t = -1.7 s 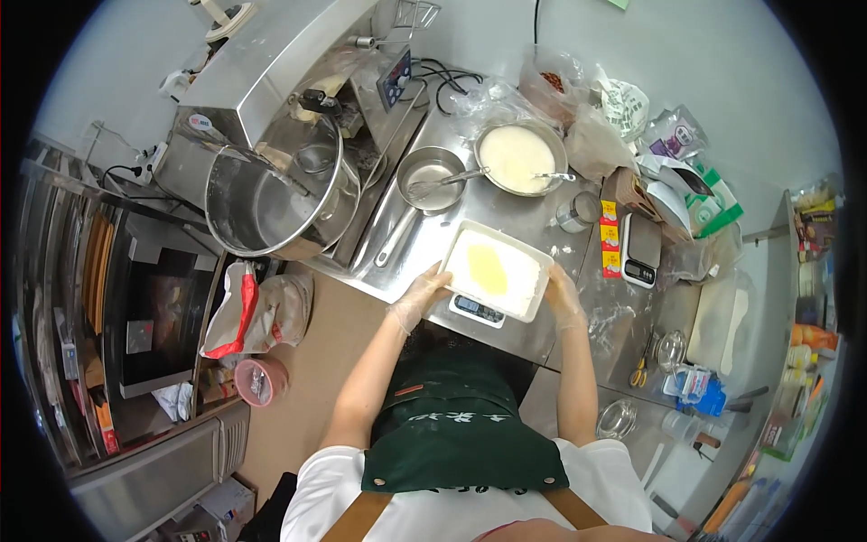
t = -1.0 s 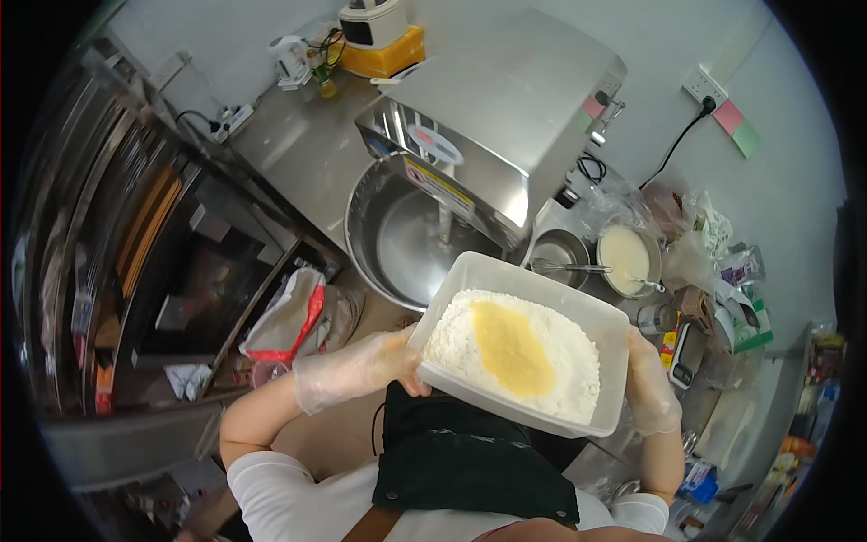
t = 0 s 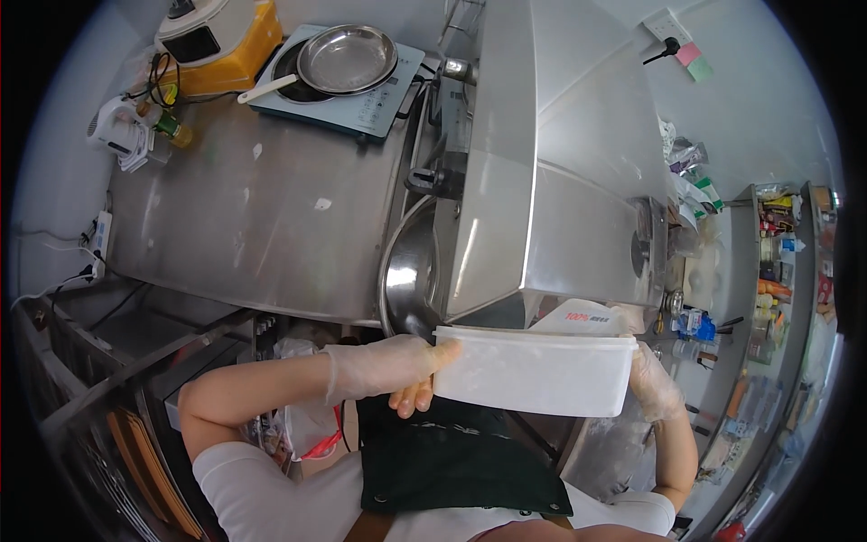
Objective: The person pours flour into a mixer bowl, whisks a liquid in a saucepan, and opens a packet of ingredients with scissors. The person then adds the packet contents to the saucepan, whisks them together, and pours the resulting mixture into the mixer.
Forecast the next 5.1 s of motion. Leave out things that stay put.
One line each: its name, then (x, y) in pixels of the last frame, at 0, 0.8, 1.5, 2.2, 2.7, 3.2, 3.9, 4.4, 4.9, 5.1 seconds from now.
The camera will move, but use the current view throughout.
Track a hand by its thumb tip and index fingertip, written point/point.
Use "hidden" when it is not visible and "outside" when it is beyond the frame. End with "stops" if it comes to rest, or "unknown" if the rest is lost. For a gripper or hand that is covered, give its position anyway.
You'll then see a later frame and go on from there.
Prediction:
white rectangular plastic tub: (532, 370) (523, 378) (535, 379) (627, 346) (626, 280) (651, 298) stops
steel saucepan: (548, 225) (548, 225) (548, 225) (548, 225) (534, 221) (568, 254) (536, 372) (512, 387) (505, 393) (503, 393)
wire whisk: (555, 225) (555, 225) (555, 225) (555, 225) (555, 225) (585, 258) (562, 385) (553, 384) (546, 380) (539, 403)
left hand: (460, 341)/(420, 405) (452, 352)/(412, 404) (453, 368)/(419, 416) (557, 410)/(570, 359) (519, 279)/(515, 280) (552, 318)/(547, 316) (532, 425)/(529, 415) stops
right hand: (627, 334)/(600, 371) (618, 343)/(594, 366) (623, 334)/(596, 363) (646, 376)/(632, 366) (633, 310)/(629, 308) (602, 252)/(596, 239) (577, 381)/(572, 377) (565, 387)/(559, 388) (559, 378)/(551, 382) (554, 390)/(546, 397)

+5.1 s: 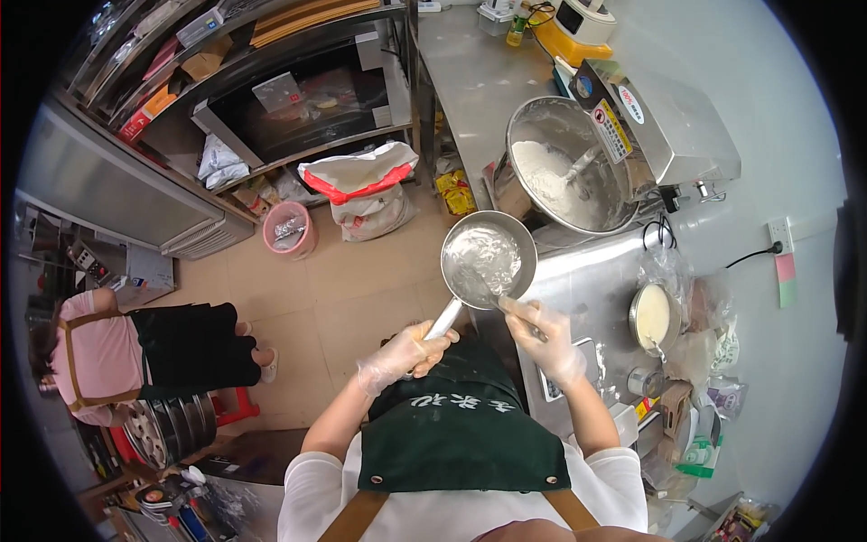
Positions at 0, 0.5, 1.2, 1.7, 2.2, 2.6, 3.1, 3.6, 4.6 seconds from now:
steel saucepan: (489, 260) (485, 261) (482, 258) (484, 261) (488, 264) (495, 270) (499, 271) (498, 268) (260, 294)
wire whisk: (499, 298) (527, 278) (510, 305) (492, 306) (527, 302) (525, 306) (534, 297) (521, 293) (317, 271)
left hand: (448, 342)/(453, 341) (448, 342)/(453, 344) (444, 338)/(448, 342) (442, 339)/(445, 344) (443, 343)/(447, 345) (446, 345)/(449, 348) (450, 345)/(452, 349) (450, 344)/(451, 347) (306, 351)/(318, 354)
right hand: (516, 313)/(512, 295) (528, 304)/(526, 288) (517, 320)/(511, 304) (516, 320)/(513, 305) (524, 319)/(522, 305) (537, 316)/(532, 310) (541, 311)/(537, 308) (531, 311)/(527, 299) (344, 248)/(339, 249)

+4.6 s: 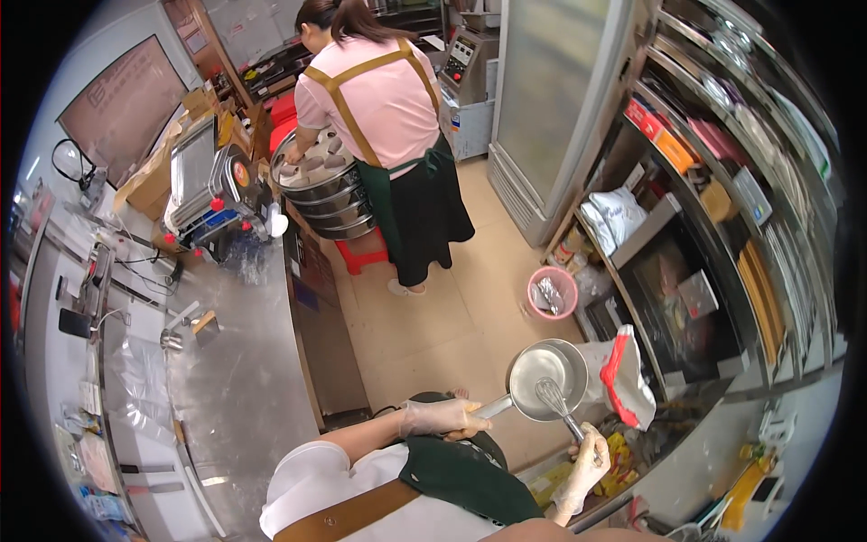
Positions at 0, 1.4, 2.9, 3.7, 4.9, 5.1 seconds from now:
steel saucepan: (547, 379) (481, 102) (356, 53) (313, 54) (265, 69) (260, 72)
wire whisk: (564, 413) (498, 94) (369, 50) (326, 49) (272, 60) (265, 63)
left hand: (492, 426)/(486, 431) (486, 127)/(488, 133) (369, 57)/(371, 60) (324, 56)/(326, 59) (278, 63)/(282, 66) (274, 64)/(277, 67)
right hand: (587, 436)/(585, 429) (519, 89)/(515, 93) (379, 40)/(377, 44) (333, 39)/(333, 44) (276, 54)/(275, 56) (268, 58)/(268, 60)

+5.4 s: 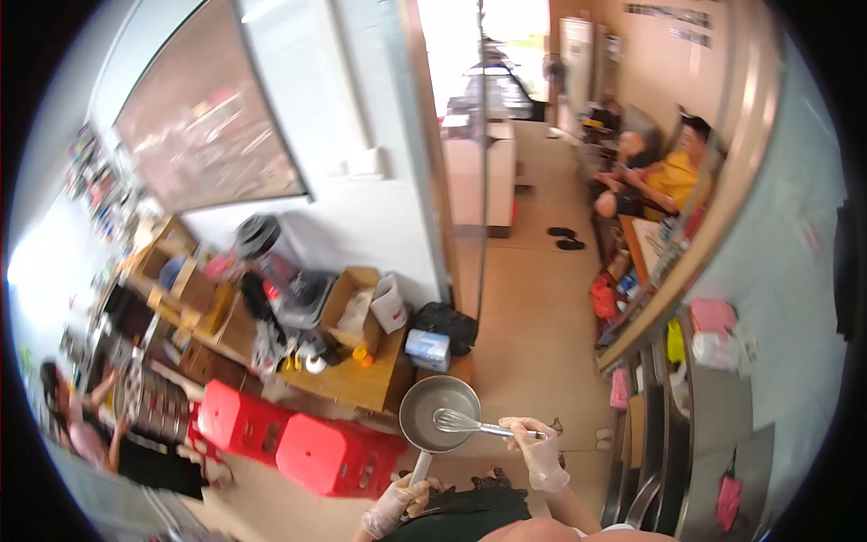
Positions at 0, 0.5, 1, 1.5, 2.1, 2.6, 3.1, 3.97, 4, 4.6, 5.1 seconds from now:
steel saucepan: (439, 413) (355, 490) outside outside (150, 526) (122, 491) (114, 463) (99, 407) (98, 404) (95, 365) (96, 341)
wire whisk: (475, 425) (383, 484) outside outside (138, 517) (112, 483) (105, 456) (95, 404) (95, 400) (92, 364) (93, 336)
left hand: (426, 481)/(436, 484) outside outside outside outside (133, 508)/(137, 509) (120, 480)/(122, 482) (100, 425)/(102, 427) (99, 422)/(101, 424) (95, 381)/(97, 382) (95, 354)/(97, 355)
right hand: (513, 425)/(505, 424) (420, 462)/(415, 465) outside (187, 537)/(190, 539) (137, 507)/(138, 507) (119, 488)/(113, 483) (110, 463)/(106, 458) (96, 409)/(95, 406) (96, 404)/(95, 401) (92, 366)/(91, 363) (93, 340)/(93, 338)

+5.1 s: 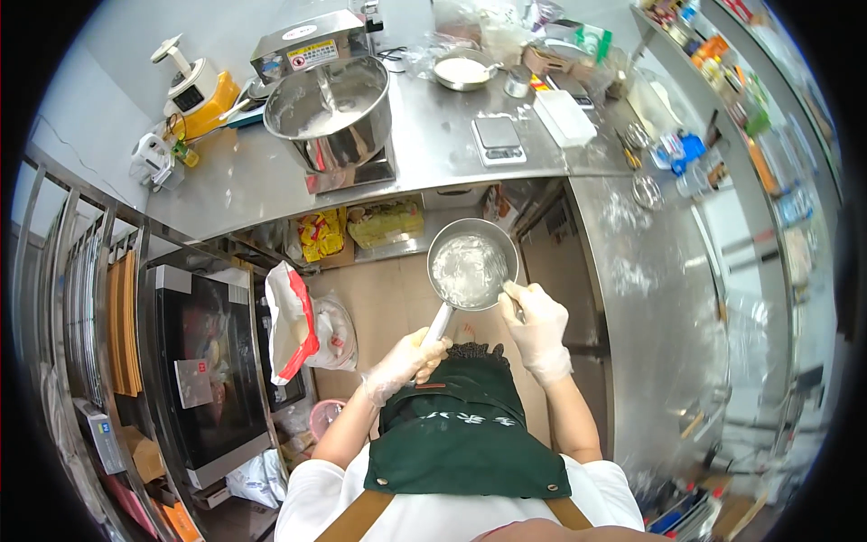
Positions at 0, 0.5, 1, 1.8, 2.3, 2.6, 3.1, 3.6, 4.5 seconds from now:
steel saucepan: (473, 264) (467, 167) (449, 125) (442, 112) stops
wire whisk: (505, 286) (495, 167) (473, 129) (464, 105) (480, 107) (477, 112) (477, 108) (485, 106) (476, 100)
left hand: (446, 346)/(448, 347) (462, 237)/(463, 242) (453, 182)/(456, 189) (463, 163)/(467, 171) (468, 162)/(471, 171) stops
right hand: (496, 307)/(499, 295) (502, 181)/(501, 173) (487, 128)/(485, 129) (476, 105)/(472, 104) (483, 112)/(477, 105) (482, 117)/(477, 111) (489, 109)/(485, 112) (490, 107)/(488, 106) (488, 103)/(484, 101)

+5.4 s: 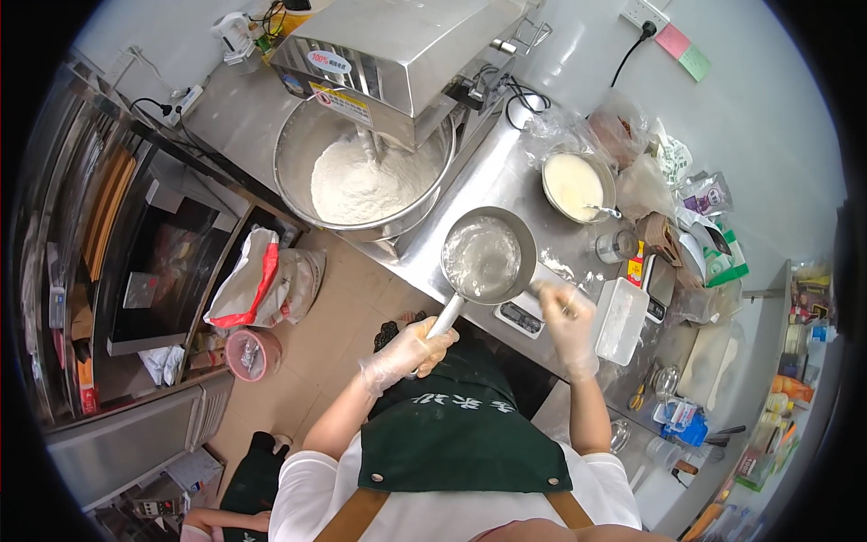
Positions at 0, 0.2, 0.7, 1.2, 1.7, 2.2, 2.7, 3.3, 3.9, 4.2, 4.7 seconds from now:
steel saucepan: (488, 255) (493, 257) (492, 260) (492, 263) (497, 263) (491, 264) (487, 265) (497, 276) (542, 316) (546, 318) (480, 293)
wire whisk: (534, 286) (505, 279) (490, 304) (489, 307) (533, 298) (511, 303) (528, 276) (515, 309) (544, 351) (545, 344) (497, 304)
left hand: (454, 337)/(455, 340) (454, 339)/(455, 343) (454, 342)/(454, 345) (454, 345)/(454, 348) (456, 344)/(455, 348) (453, 345)/(451, 348) (447, 346)/(446, 350) (445, 352)/(446, 353) (470, 348)/(469, 350) (478, 352)/(473, 355) (453, 368)/(451, 372)
right hand: (538, 292)/(536, 287) (513, 296)/(513, 286) (503, 314)/(506, 305) (512, 314)/(514, 312) (537, 301)/(536, 302) (522, 302)/(523, 301) (542, 293)/(542, 291) (533, 328)/(533, 322) (543, 371)/(548, 365) (550, 371)/(553, 364) (535, 310)/(528, 306)

